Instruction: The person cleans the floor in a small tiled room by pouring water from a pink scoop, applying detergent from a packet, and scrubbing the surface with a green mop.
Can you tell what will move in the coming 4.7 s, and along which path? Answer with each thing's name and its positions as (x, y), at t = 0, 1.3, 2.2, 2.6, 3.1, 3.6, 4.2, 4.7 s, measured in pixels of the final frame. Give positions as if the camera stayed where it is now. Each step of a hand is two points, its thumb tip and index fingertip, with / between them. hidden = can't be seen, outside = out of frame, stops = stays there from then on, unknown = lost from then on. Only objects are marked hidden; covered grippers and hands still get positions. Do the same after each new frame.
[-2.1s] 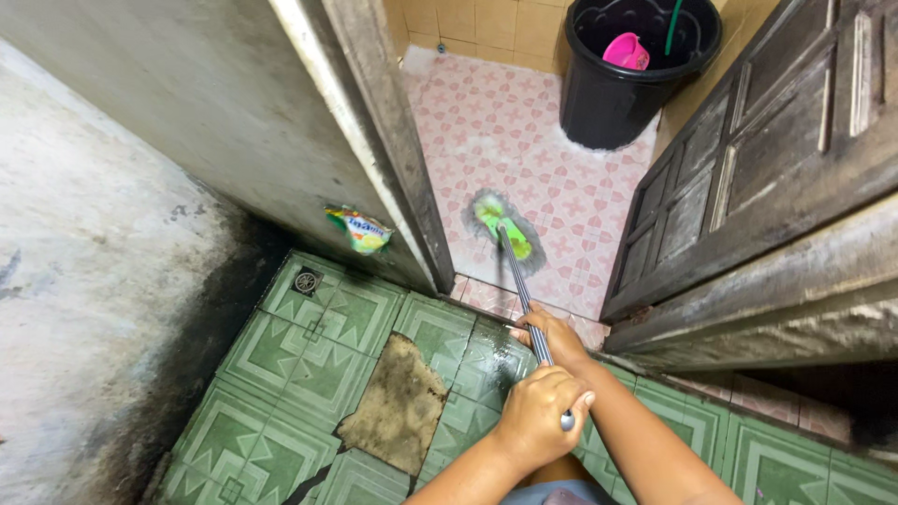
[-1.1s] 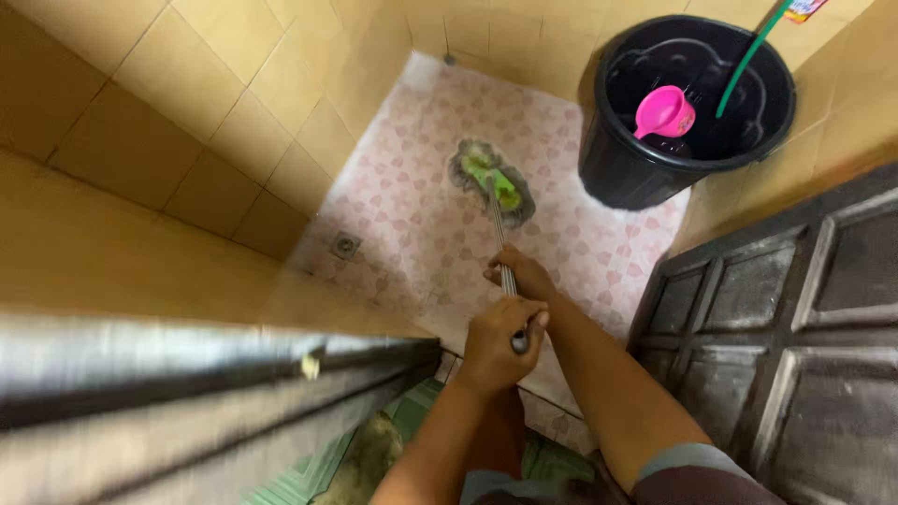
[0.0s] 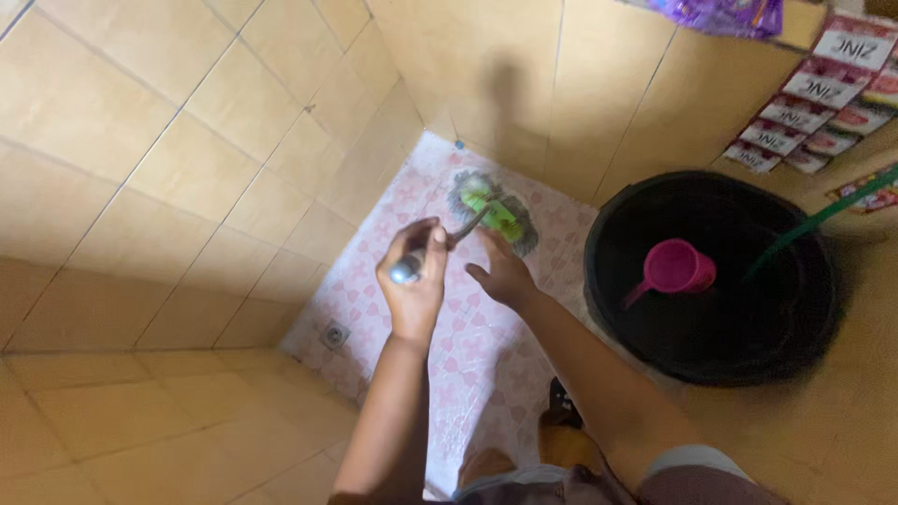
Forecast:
green mop with metal handle: (487, 213) (530, 152) (478, 230) stops
pink water scoop: (678, 268) (693, 228) (573, 272) (448, 314) (391, 257) (517, 222) (691, 318) (640, 292)
left hand: (440, 234)/(435, 225) (639, 162)/(626, 128) (515, 298)/(511, 299) (468, 365)/(445, 367) (434, 308)/(423, 303) (477, 257)/(485, 258) (563, 279)/(546, 266) (550, 287)/(538, 283)
right hand: (470, 265)/(479, 224) (661, 241)/(661, 249) (612, 294)/(629, 296) (493, 335)/(511, 324) (444, 289)/(450, 282) (539, 258)/(549, 262) (669, 344)/(674, 349) (668, 321)/(667, 324)

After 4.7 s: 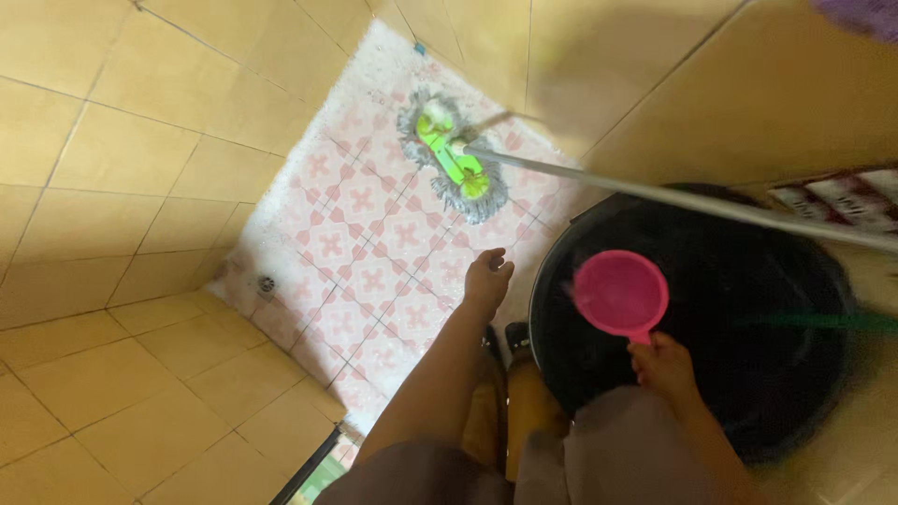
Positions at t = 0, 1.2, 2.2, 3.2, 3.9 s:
green mop with metal handle: (456, 150) (456, 150) (429, 225) (221, 341) (240, 433)
left hand: (511, 264)/(502, 251) (518, 206)/(522, 218) outside outside outside
right hand: (633, 340)/(632, 342) (626, 346)/(643, 352) (378, 332)/(401, 322) (285, 432)/(286, 409) (297, 498)/(302, 489)

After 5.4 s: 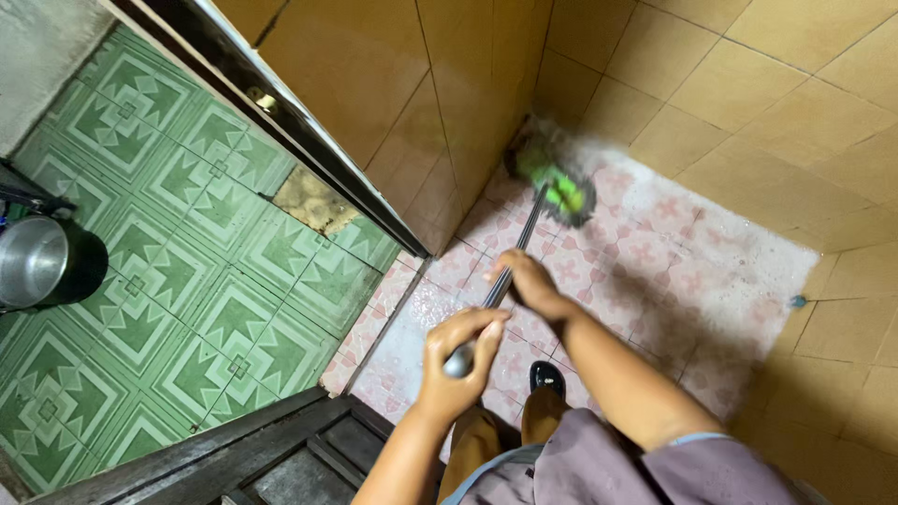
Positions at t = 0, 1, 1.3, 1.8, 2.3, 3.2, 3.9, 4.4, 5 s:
green mop with metal handle: (547, 184) (637, 176) (635, 307) (539, 131) (491, 267) (507, 257) (569, 160) (631, 298) (715, 232)
left hand: (498, 326)/(505, 318) (579, 303)/(582, 306) (518, 435)/(526, 440) (530, 266)/(537, 260) (407, 403)/(419, 389) (389, 393)/(397, 364) (543, 300)/(550, 289) (615, 461)/(622, 447) (663, 396)/(674, 381)
right hand: (500, 265)/(497, 275) (563, 256)/(577, 269) (525, 351)/(545, 367) (508, 217)/(509, 219) (427, 341)/(441, 343) (440, 334)/(440, 324) (537, 233)/(534, 238) (548, 351)/(559, 344) (607, 297)/(621, 302)

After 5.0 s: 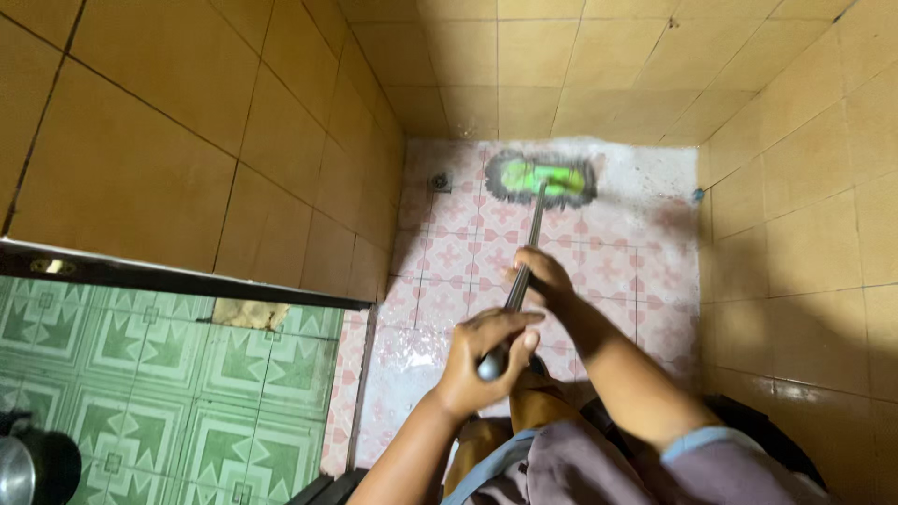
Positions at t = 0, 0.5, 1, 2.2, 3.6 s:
green mop with metal handle: (543, 181) (652, 233) (672, 215) (685, 225) (568, 185)
left hand: (534, 338)/(539, 321) (614, 370)/(621, 362) (628, 379)/(631, 373) (634, 389)/(632, 389) (522, 347)/(524, 342)
right hand: (508, 272)/(523, 271) (576, 293)/(593, 301) (591, 293)/(603, 290) (584, 291)/(602, 297) (500, 259)/(516, 261)

